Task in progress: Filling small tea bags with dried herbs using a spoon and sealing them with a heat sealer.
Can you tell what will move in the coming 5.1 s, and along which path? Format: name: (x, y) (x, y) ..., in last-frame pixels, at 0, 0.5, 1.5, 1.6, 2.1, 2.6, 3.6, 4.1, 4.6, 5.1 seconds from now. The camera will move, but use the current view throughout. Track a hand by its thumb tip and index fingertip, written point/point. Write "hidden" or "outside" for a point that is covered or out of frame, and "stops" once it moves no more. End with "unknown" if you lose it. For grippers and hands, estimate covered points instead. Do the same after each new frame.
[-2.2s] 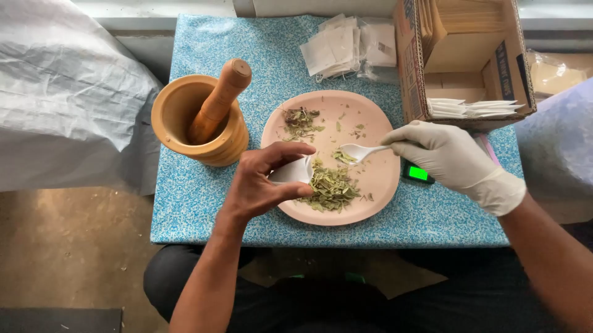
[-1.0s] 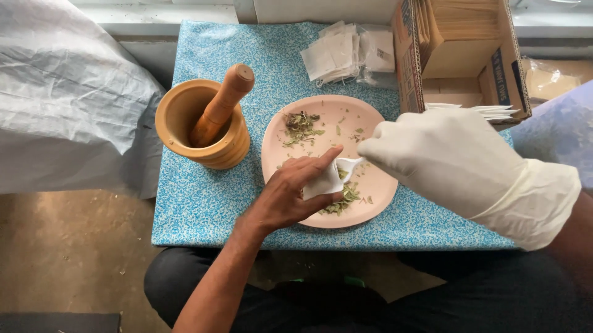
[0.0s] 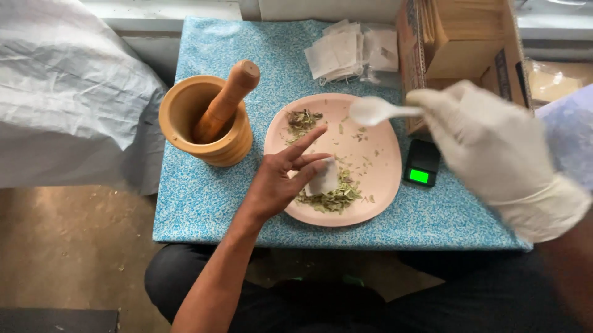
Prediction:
white plastic spoon: (385, 111) (360, 159) (384, 168) (381, 167) (366, 163) (356, 160) (373, 183) (364, 169) (394, 146) (397, 162)
white tea bag: (321, 177) (311, 176) (358, 141) (359, 149) (341, 143) (302, 135) (307, 144) (314, 151) (325, 163) (335, 168)
left hand: (322, 166)/(323, 125) (321, 158)/(310, 118) (356, 178)/(362, 123) (355, 185)/(369, 127) (334, 152)/(354, 147) (303, 139)/(311, 134) (308, 143)/(325, 124) (299, 141)/(329, 131) (316, 167)/(330, 143) (335, 182)/(341, 147)
right hand: (423, 113)/(414, 95) (388, 173)/(378, 160) (364, 147)/(356, 144) (361, 151)/(353, 154) (353, 157)/(345, 150) (368, 172)/(372, 162) (392, 179)/(385, 177) (380, 168)/(373, 164) (419, 152)/(406, 142) (420, 168)/(402, 152)

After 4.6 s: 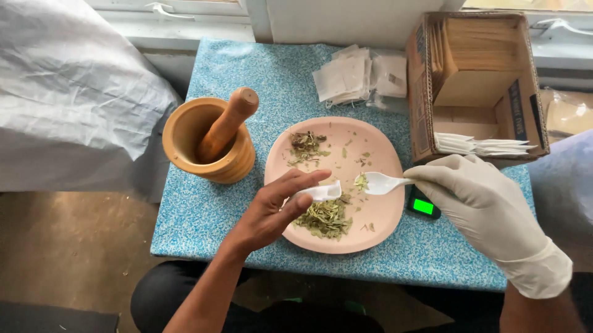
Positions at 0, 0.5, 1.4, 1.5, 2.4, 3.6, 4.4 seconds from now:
white plastic spoon: (389, 182) (391, 199) (313, 192) (311, 192) (347, 163) (349, 187) (383, 201)
white tea bag: (319, 193) (330, 198) (310, 195) (307, 196) (288, 185) (280, 184) (276, 185)
left hand: (309, 197)/(326, 173) (329, 213)/(338, 176) (301, 199)/(321, 180) (297, 198)/(319, 173) (267, 168)/(309, 156) (249, 163)/(300, 154) (248, 164)/(299, 156)
right hand: (419, 187)/(406, 175) (419, 205)/(400, 186) (358, 168)/(359, 187) (358, 165)/(355, 180) (374, 170)/(365, 152) (376, 176)/(363, 178) (410, 199)/(395, 191)

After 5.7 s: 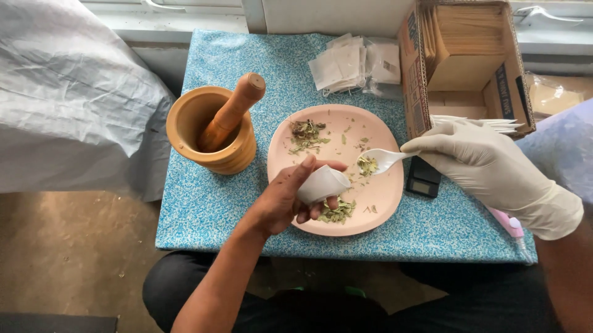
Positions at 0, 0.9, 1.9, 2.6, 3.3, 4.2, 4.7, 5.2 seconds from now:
white plastic spoon: (391, 158) (376, 162) (388, 173) (378, 186) (384, 179) (396, 188) (389, 162) (392, 165)
white tea bag: (322, 184) (329, 186) (295, 167) (280, 160) stops
left hand: (313, 156)/(345, 169) (318, 155)/(353, 185) (277, 140)/(323, 165) (260, 134)/(307, 153) (260, 135)/(305, 149) stops
right hand: (421, 155)/(403, 152) (406, 154)/(382, 155) (417, 176)/(405, 168) (407, 188)/(391, 184) (410, 183)/(396, 177) (419, 193)/(409, 186) (407, 166)/(403, 157) (414, 166)/(404, 162)

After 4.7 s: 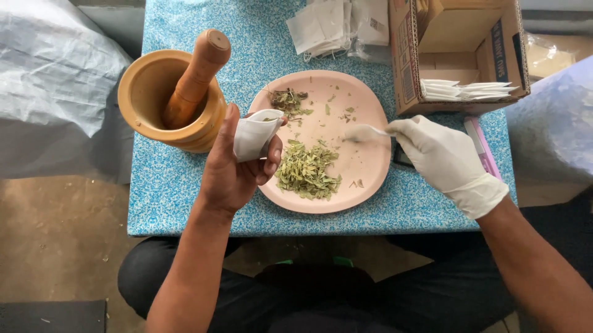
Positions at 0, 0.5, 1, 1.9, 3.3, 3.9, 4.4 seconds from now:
white plastic spoon: (376, 133) (379, 136) (367, 111) (348, 131) (345, 163) (376, 132) (357, 131)
white tea bag: (256, 135) (255, 134) (251, 133) (253, 133) (268, 137) (295, 153) (306, 164)
left hand: (232, 108)/(285, 120) (231, 107)/(284, 119) (222, 107)/(282, 115) (226, 105)/(282, 121) (225, 105)/(299, 123) (266, 120)/(319, 151) (288, 127)/(333, 171)
right hand: (395, 137)/(391, 128) (403, 137)/(392, 133) (391, 119)/(381, 109) (380, 136)/(368, 125) (370, 158)/(354, 154) (411, 135)/(394, 125) (391, 130)/(375, 119)

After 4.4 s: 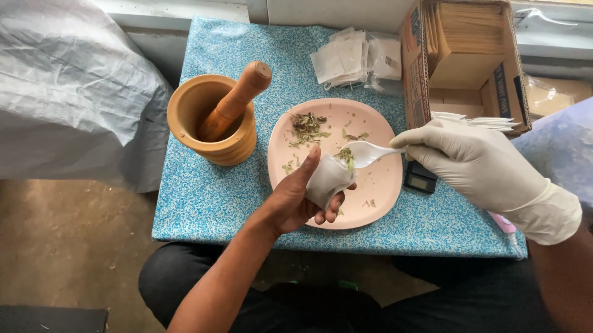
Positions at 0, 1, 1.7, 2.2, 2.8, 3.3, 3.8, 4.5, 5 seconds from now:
white plastic spoon: (381, 152) (358, 161) (365, 154) (366, 162) (405, 115) (358, 177) (367, 180) stops
white tea bag: (329, 180) (333, 178) (338, 173) (343, 176) (333, 165) (285, 139) (286, 139) (323, 160) (349, 231)
left hand: (315, 146)/(352, 188) (340, 205)/(362, 159) (348, 200)/(358, 166) (352, 197)/(361, 193) (332, 166)/(356, 178) (297, 145)/(311, 140) (298, 146)/(307, 137) (330, 175)/(332, 168) (351, 242)/(329, 241)
right hand: (408, 153)/(393, 144) (392, 145)/(376, 153) (409, 140)/(402, 155) (407, 148)/(392, 158) (449, 111)/(429, 101) (377, 192)/(368, 173) (465, 192)/(449, 181) (476, 188)/(474, 169) (371, 246)/(355, 221)

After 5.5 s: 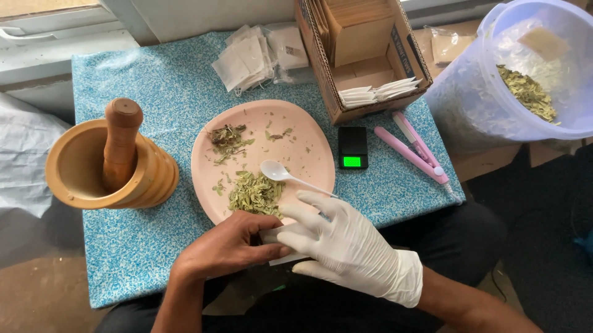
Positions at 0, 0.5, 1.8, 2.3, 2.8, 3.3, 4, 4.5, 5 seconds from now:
white tea bag: (281, 243) (287, 241) (309, 222) (332, 181) (367, 134) (363, 138) stops
left hand: (289, 250)/(276, 253) (287, 246)/(263, 250) (303, 230)/(300, 231) (270, 209)/(276, 175) (225, 199)/(227, 167) (227, 200)/(230, 167) (220, 196)/(224, 168) (215, 174)/(225, 163) (223, 179)/(237, 162)
right hand: (290, 271)/(282, 233) (306, 248)/(299, 221) (327, 244)/(315, 192) (333, 184)/(323, 162) (363, 132)/(367, 116) (371, 135)/(371, 115) (398, 128)/(385, 123) (468, 96)/(451, 88) (430, 103)/(419, 104)

